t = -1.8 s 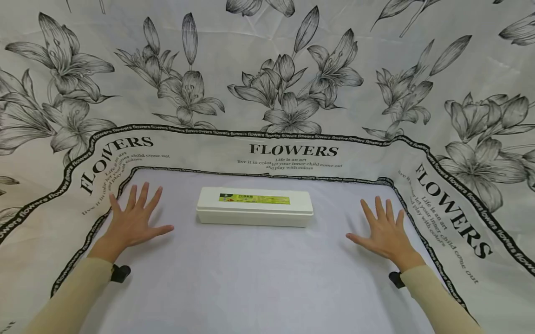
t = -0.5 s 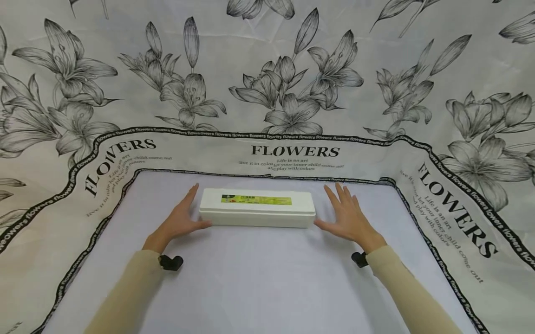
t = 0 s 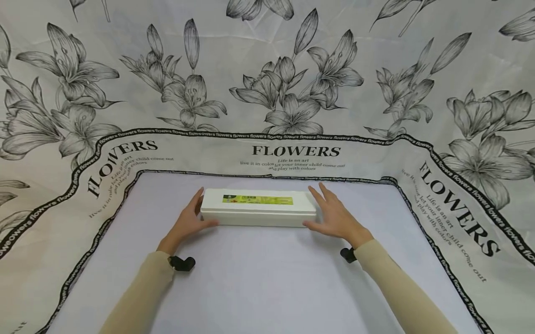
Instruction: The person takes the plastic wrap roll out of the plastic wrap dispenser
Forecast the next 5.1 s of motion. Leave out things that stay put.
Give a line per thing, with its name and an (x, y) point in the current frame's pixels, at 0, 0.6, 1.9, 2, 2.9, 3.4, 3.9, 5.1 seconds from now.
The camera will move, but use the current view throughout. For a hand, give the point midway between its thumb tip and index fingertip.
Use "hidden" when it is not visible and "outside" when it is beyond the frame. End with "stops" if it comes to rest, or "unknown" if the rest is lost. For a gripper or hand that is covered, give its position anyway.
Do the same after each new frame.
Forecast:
right hand: (314, 204) (307, 204) (302, 202) stops

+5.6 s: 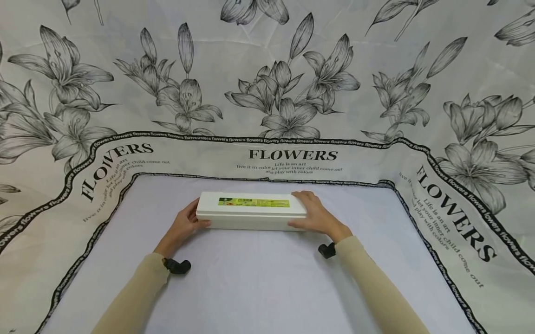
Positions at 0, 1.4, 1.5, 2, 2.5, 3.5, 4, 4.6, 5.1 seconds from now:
white dispenser lid with yellow-green label: (254, 204) (254, 204) (254, 204) (254, 203) (254, 202) (263, 197) (274, 199) (293, 198) (315, 199)
right hand: (297, 207) (297, 207) (298, 207) (298, 207) (298, 205) (306, 204) (317, 208) (336, 211) (358, 213)

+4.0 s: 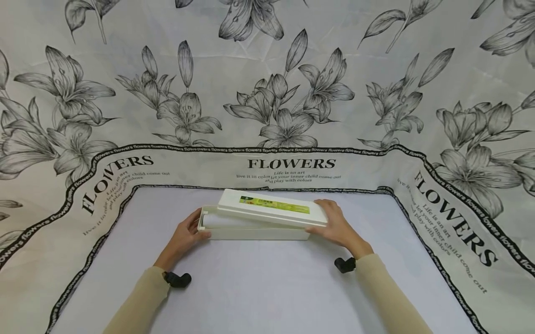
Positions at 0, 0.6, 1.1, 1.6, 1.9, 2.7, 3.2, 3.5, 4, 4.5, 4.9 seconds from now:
white dispenser lid with yellow-green label: (274, 207) (293, 206) (315, 206) (331, 207) (340, 209) (357, 215) (363, 217) (365, 220) (371, 223) (375, 226) (380, 228)
right hand: (317, 215) (336, 218) (358, 220) (373, 224) (382, 227) (400, 236) (406, 240) (408, 242) (414, 246) (418, 250) (424, 252)

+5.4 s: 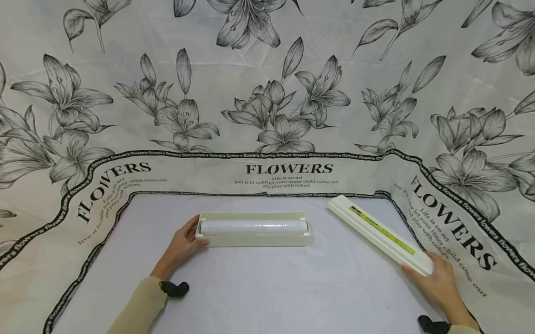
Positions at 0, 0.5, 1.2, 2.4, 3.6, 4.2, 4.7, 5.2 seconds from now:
right hand: (424, 257) (418, 258) (406, 251) (315, 223) (304, 223) (299, 224) stops

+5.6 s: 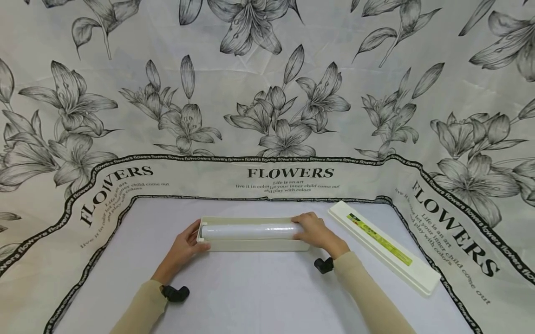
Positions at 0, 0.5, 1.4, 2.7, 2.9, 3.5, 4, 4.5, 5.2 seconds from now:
plastic wrap roll: (255, 231) (256, 229) (257, 228) (271, 225) (281, 222) (318, 219) (338, 225) (352, 234) (358, 236)
right hand: (299, 228) (299, 226) (296, 226) (316, 227) (326, 228) (360, 233) (379, 241) (393, 253) (399, 256)

